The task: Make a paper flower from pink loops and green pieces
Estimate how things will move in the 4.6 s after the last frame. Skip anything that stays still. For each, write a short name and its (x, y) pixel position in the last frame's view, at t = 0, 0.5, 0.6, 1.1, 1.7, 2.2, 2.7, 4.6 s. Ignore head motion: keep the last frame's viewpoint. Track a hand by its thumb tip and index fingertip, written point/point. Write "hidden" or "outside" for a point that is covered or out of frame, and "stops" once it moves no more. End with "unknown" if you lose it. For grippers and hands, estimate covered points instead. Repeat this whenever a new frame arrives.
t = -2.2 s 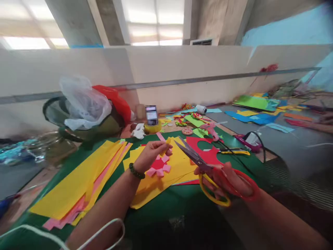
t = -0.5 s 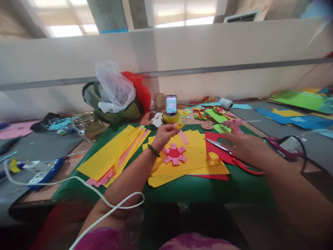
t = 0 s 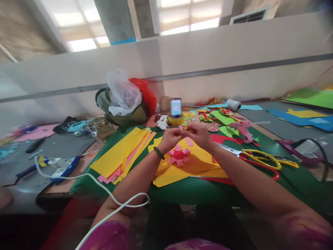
pink hot glue gun: (243, 128) (243, 128) (243, 128) (243, 128) (243, 128) (243, 128) (243, 128) (229, 146)
small yellow paper strip: (185, 128) (184, 131) (184, 132) (185, 133) (182, 139) (183, 136) hidden hidden
long thin yellow paper strip: hidden hidden hidden (142, 135) (140, 150) stops
left hand: (190, 134)/(183, 139) (166, 137)/(162, 132) (153, 141)/(148, 136) (138, 148)/(137, 144) (186, 138)/(184, 138) (166, 136)/(165, 130) (181, 137)/(179, 140) (191, 156)/(191, 157)
right hand: (181, 132)/(183, 132) (185, 126)/(189, 129) (185, 127)/(189, 130) (185, 127)/(189, 131) (179, 136)/(183, 139) (182, 130)/(183, 127) (176, 141)/(171, 139) (220, 155)/(221, 152)

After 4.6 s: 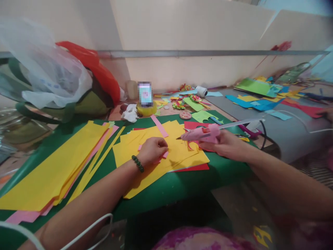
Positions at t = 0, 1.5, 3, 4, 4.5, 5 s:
pink hot glue gun: (204, 134) (187, 146) (185, 120) stops
small yellow paper strip: hidden hidden (162, 134) (153, 128) stops
left hand: (168, 150)/(168, 151) (165, 149)/(166, 150) (165, 135)/(160, 133) (156, 130)/(149, 131) (155, 130)/(151, 128) (159, 131)/(156, 131)
right hand: (197, 146)/(197, 141) (184, 154)/(177, 150) (181, 122)/(186, 130) (151, 139)/(150, 140) (152, 130)/(155, 133) (154, 128)/(159, 131)

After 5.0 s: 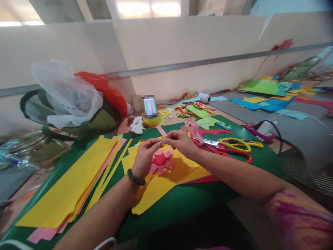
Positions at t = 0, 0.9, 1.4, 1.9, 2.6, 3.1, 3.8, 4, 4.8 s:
pink hot glue gun: (191, 128) (191, 128) (191, 128) (191, 128) (191, 128) (191, 128) (191, 128) (191, 128) (184, 149)
small yellow paper strip: (162, 139) (162, 139) (163, 140) (163, 140) (160, 140) (163, 141) (158, 150) (159, 163) (158, 164)
left hand: (165, 143)/(163, 142) (167, 144)/(164, 144) (168, 143)/(164, 144) (166, 144)/(164, 145) (162, 141)/(157, 142) (163, 143)/(160, 141) (161, 151)/(159, 152) (158, 163)/(157, 163) (156, 168)/(151, 167)
right hand: (160, 140)/(166, 142) (162, 140)/(168, 134) (162, 139)/(167, 134) (162, 140)/(167, 134) (158, 148)/(165, 138) (164, 143)/(164, 141) (170, 149)/(178, 145) (191, 145)/(206, 145) (182, 160)/(194, 161)

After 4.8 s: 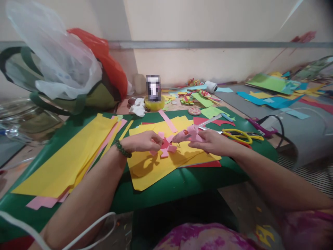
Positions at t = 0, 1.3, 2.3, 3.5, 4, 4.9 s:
pink hot glue gun: (189, 134) (189, 132) (192, 113) (196, 110) stops
small yellow paper strip: (161, 146) (162, 143) (160, 132) (168, 125) (167, 133) (168, 133)
left hand: (159, 150)/(154, 148) (159, 150)/(154, 150) (162, 135)/(159, 136) (168, 131)/(167, 129) (160, 140)/(164, 140) (167, 134)/(167, 131)
right hand: (186, 145)/(197, 147) (187, 141)/(199, 144) (189, 122)/(198, 125) (170, 129)/(169, 125) (174, 134)/(169, 131) (173, 132)/(171, 131)

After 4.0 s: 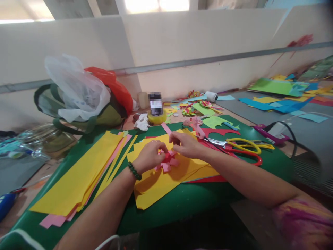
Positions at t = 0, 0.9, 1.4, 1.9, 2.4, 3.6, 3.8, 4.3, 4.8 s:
left hand: (163, 154)/(166, 154) (169, 147)/(169, 144) (172, 147)/(172, 149) (170, 141)/(169, 148) (173, 146)/(171, 149) (173, 147)/(172, 149) (174, 148)/(174, 145) (168, 140)/(170, 147) (171, 140)/(170, 147)
right hand: (176, 147)/(171, 144) (174, 146)/(172, 145) (173, 146)/(171, 144) (170, 143)/(168, 137) stops

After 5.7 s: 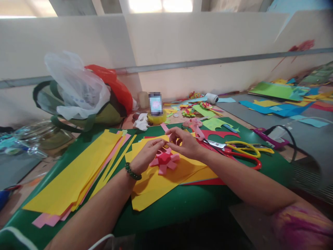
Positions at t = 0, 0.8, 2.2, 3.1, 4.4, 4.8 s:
left hand: (169, 141)/(168, 147) (166, 149)/(166, 146) (169, 141)/(169, 143) (169, 140)/(169, 147) (169, 146)/(166, 148) (170, 145)/(166, 149)
right hand: (166, 143)/(166, 136) (168, 139)/(169, 131) (168, 140)/(168, 131) (168, 142)/(166, 133) (168, 144)/(163, 130) (166, 143)/(166, 129)

